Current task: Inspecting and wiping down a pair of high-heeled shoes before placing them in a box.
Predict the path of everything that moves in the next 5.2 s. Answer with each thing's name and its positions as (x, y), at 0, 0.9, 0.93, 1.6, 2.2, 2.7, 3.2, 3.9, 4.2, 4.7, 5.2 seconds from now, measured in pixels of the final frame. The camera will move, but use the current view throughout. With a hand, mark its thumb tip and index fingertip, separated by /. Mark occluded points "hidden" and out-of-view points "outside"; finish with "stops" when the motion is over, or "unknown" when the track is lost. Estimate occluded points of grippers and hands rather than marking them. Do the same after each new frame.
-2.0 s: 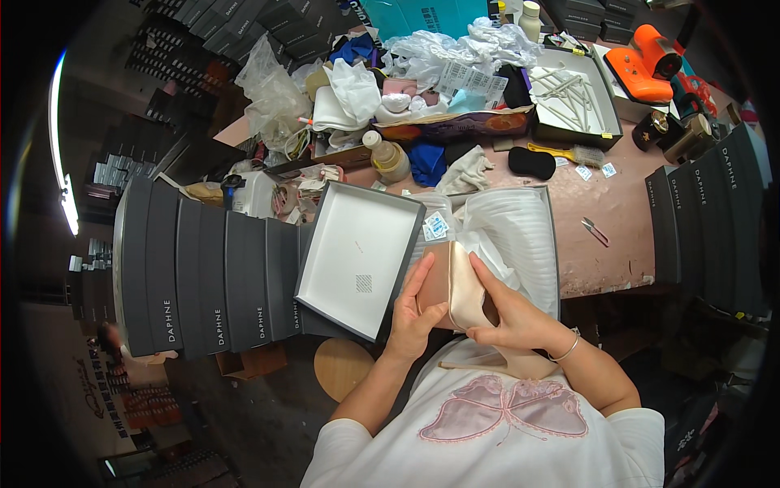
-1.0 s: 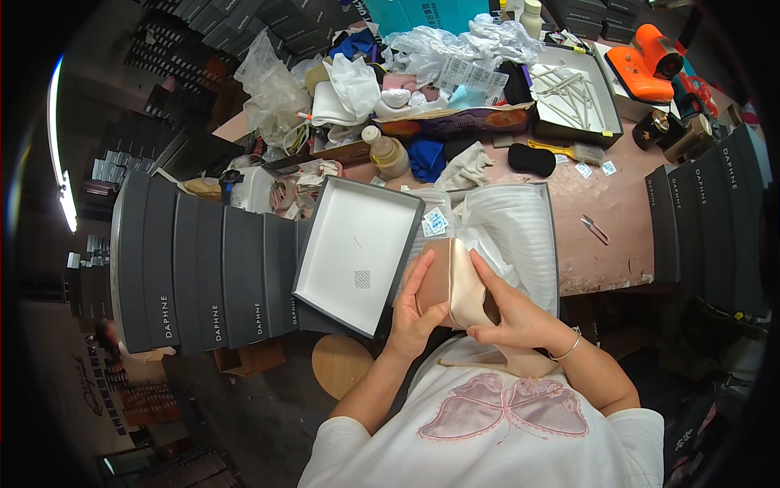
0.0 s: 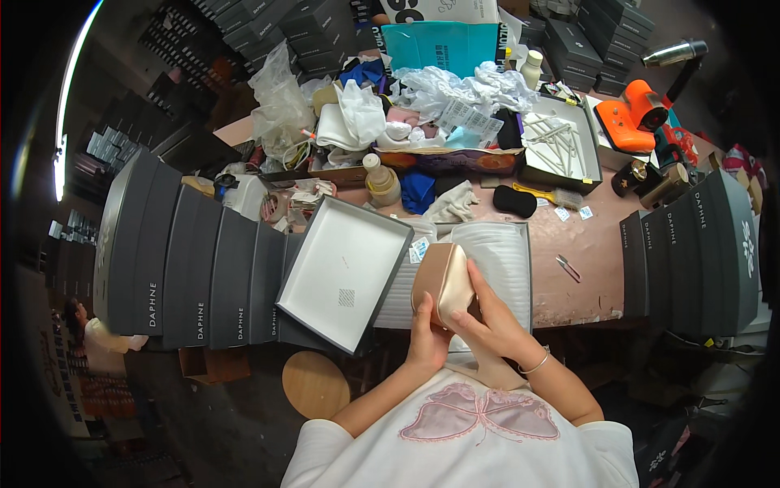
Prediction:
champagne satin high-heeled shoe: (457, 299) (456, 321) (452, 319) (437, 315) (427, 298) (470, 310) (463, 324) (476, 350) (466, 323) (455, 279) (428, 309)
crumpled white paper ball: hidden (459, 301) (458, 307) (462, 280) (470, 282) stops
white toe-shaped shoe insert: hidden (451, 294) (451, 294) (455, 269) (459, 264) stops
left hand: (420, 291)/(440, 277) (410, 292)/(425, 287) (404, 290)/(422, 285) (393, 282)/(426, 278) (375, 273)/(403, 258) (460, 360)/(447, 292) (454, 385)/(438, 286) (459, 398)/(449, 336) (436, 373)/(454, 271) (421, 210)/(440, 221) (386, 265)/(408, 263)
right hand: (456, 320)/(472, 259) (465, 316)/(470, 312) (472, 315)/(477, 312) (462, 302)/(460, 290) (474, 298)/(479, 263) (474, 319)/(464, 259) (494, 352)/(458, 335) (507, 367)/(453, 381) (498, 317)/(453, 342) (480, 346)/(476, 294) (421, 320)/(422, 306)

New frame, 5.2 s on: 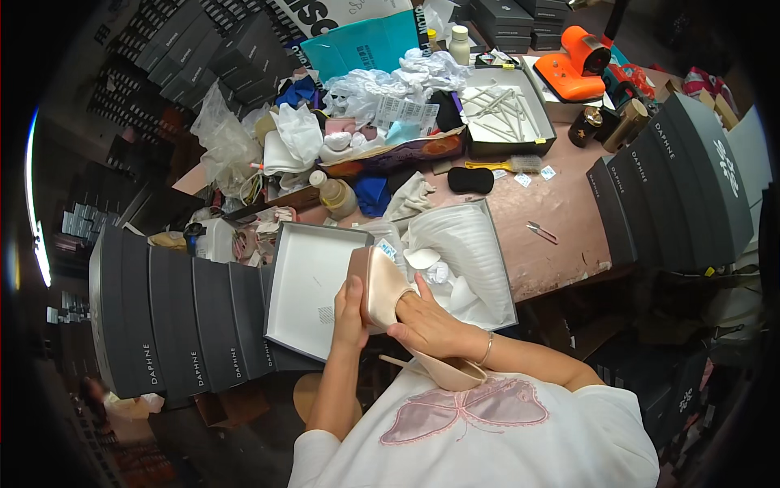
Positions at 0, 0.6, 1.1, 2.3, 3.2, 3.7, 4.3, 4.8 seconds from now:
champagne satin high-heeled shoe: (400, 311) (402, 326) (414, 320) (415, 317) (423, 314) (406, 321) (409, 313) (422, 305)
crumpled white paper ball: (438, 273) (438, 273) (438, 273) hidden hidden hidden (450, 290) (422, 284)
white toe-shaped shoe insert: (422, 259) (429, 260) (424, 313) (437, 300) (407, 299) (393, 298) (398, 290) hidden
left hand: (348, 278)/(371, 270) (348, 307)/(385, 293) (365, 297)/(398, 283) (366, 296)/(407, 282) (398, 300)/(400, 286) (358, 305)/(403, 292) (368, 298)/(406, 288) (384, 290)/(413, 276)
right hand: (390, 324)/(393, 309) (427, 262)/(421, 244) (445, 323)/(432, 302) (445, 302)/(436, 290) (416, 278)/(401, 240) (438, 285)/(431, 273) (450, 297)/(446, 285) (418, 297)/(437, 289)

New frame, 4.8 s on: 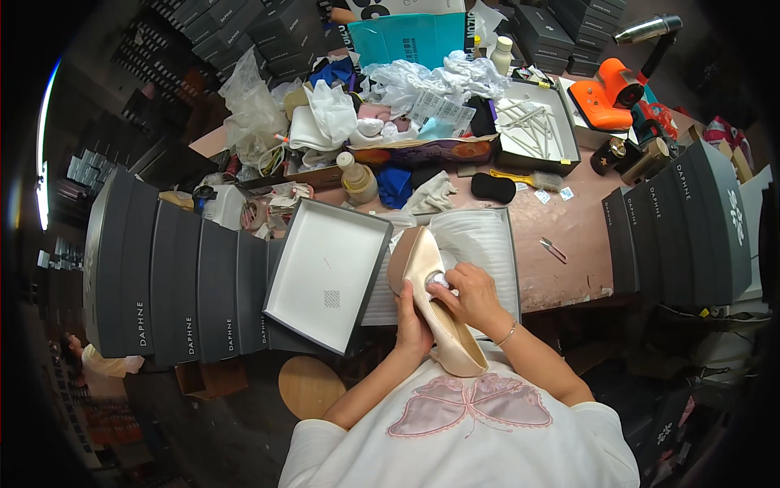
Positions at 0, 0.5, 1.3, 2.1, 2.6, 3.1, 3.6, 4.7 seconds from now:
champagne satin high-heeled shoe: (433, 303) (436, 301) (455, 267) (538, 282) (588, 268) (545, 289) (537, 294) (440, 336)
left hand: (399, 282)/(427, 273) (407, 269)/(445, 269) (395, 237)/(424, 235) (482, 271)/(488, 274) (478, 288)/(473, 276) (496, 263)/(496, 262) (491, 282)/(488, 270) (436, 270)/(464, 277)
right hand: (433, 293)/(452, 288) (435, 270)/(434, 225) (474, 335)/(485, 291) (597, 286)/(571, 286) (642, 281)/(623, 275) (606, 307)/(589, 302) (594, 315)/(581, 310) (480, 368)/(479, 307)

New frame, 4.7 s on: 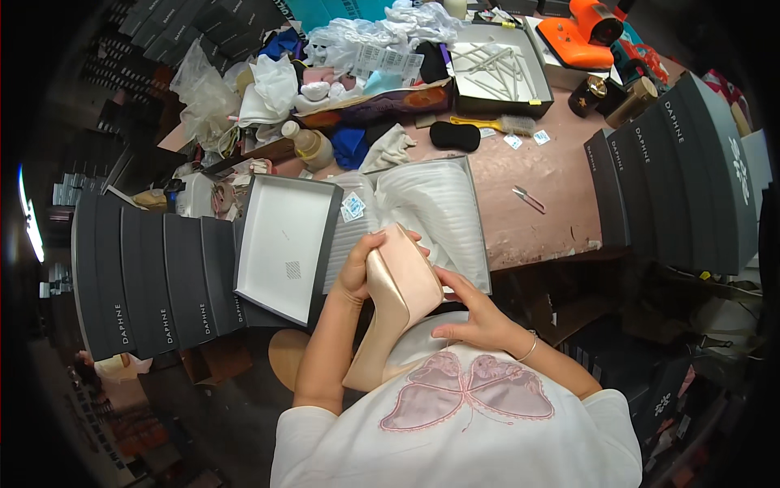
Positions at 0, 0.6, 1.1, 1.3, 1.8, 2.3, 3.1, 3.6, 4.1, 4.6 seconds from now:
champagne satin high-heeled shoe: (392, 303) (393, 301) (387, 306) (392, 307) (392, 312) (416, 297) (416, 183) (268, 273) (265, 413) (287, 435)
left hand: (379, 232)/(418, 236) (369, 251)/(412, 240) (360, 262)/(402, 244) (372, 264)/(408, 245) (368, 261)/(409, 246) (389, 241)/(424, 240) (311, 253)/(318, 203) (243, 325)/(242, 291) (265, 451)/(234, 427) (284, 486)/(259, 457)
right hand: (434, 337)/(433, 269) (433, 320)/(429, 273) (424, 313)/(421, 274) (421, 294)/(415, 259) (434, 333)/(422, 274) (447, 264)/(430, 249) (516, 188)/(476, 171) (388, 214)/(374, 210) (426, 308)/(421, 312) (440, 311)/(436, 316)

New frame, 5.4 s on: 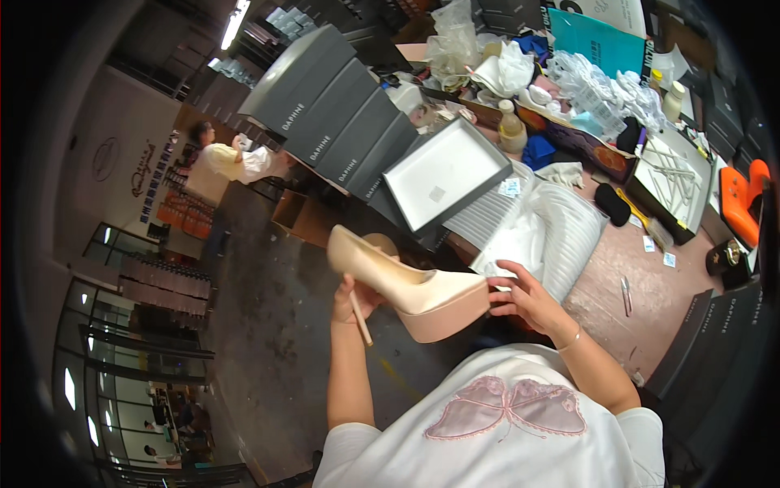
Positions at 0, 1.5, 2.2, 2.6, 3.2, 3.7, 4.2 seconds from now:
champagne satin high-heeled shoe: (408, 289) (490, 220) (457, 176) (455, 193) stops
left hand: (345, 276)/(375, 249) (459, 225)/(489, 210) (432, 184)/(454, 174) (429, 194)/(458, 194) (427, 191)/(462, 199) stops
right hand: (508, 286)/(495, 270) (533, 243)/(541, 227) (528, 228)/(529, 223) (549, 128)/(551, 126) (498, 105)/(499, 105) (525, 97)/(522, 90) (508, 111)/(505, 81)

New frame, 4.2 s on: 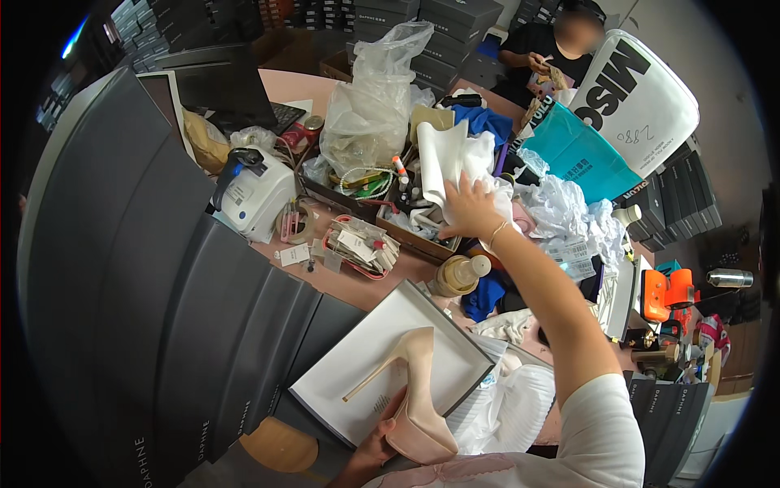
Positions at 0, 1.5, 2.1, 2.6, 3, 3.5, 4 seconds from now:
champagne satin high-heeled shoe: (417, 398) (423, 397) (423, 396) (418, 405) (498, 436) (506, 446) (481, 447)
thin white tissue sheet: (487, 177) (494, 161) (469, 174) (530, 281) (557, 412) outside outside
folded white cloth: (444, 161) (458, 141) (446, 160) stops
left hand: (389, 420)/(410, 388) (397, 428)/(418, 399) (398, 424)/(418, 396) (395, 441)/(414, 386) (482, 455)/(479, 410) (498, 462)/(491, 423) (477, 457)/(473, 424)
right hand: (448, 230)/(451, 182) (436, 159)/(438, 158) (461, 131)/(459, 137) (566, 294)/(566, 268) (576, 418)/(570, 413) outside/(534, 486) (496, 484)/(504, 477)

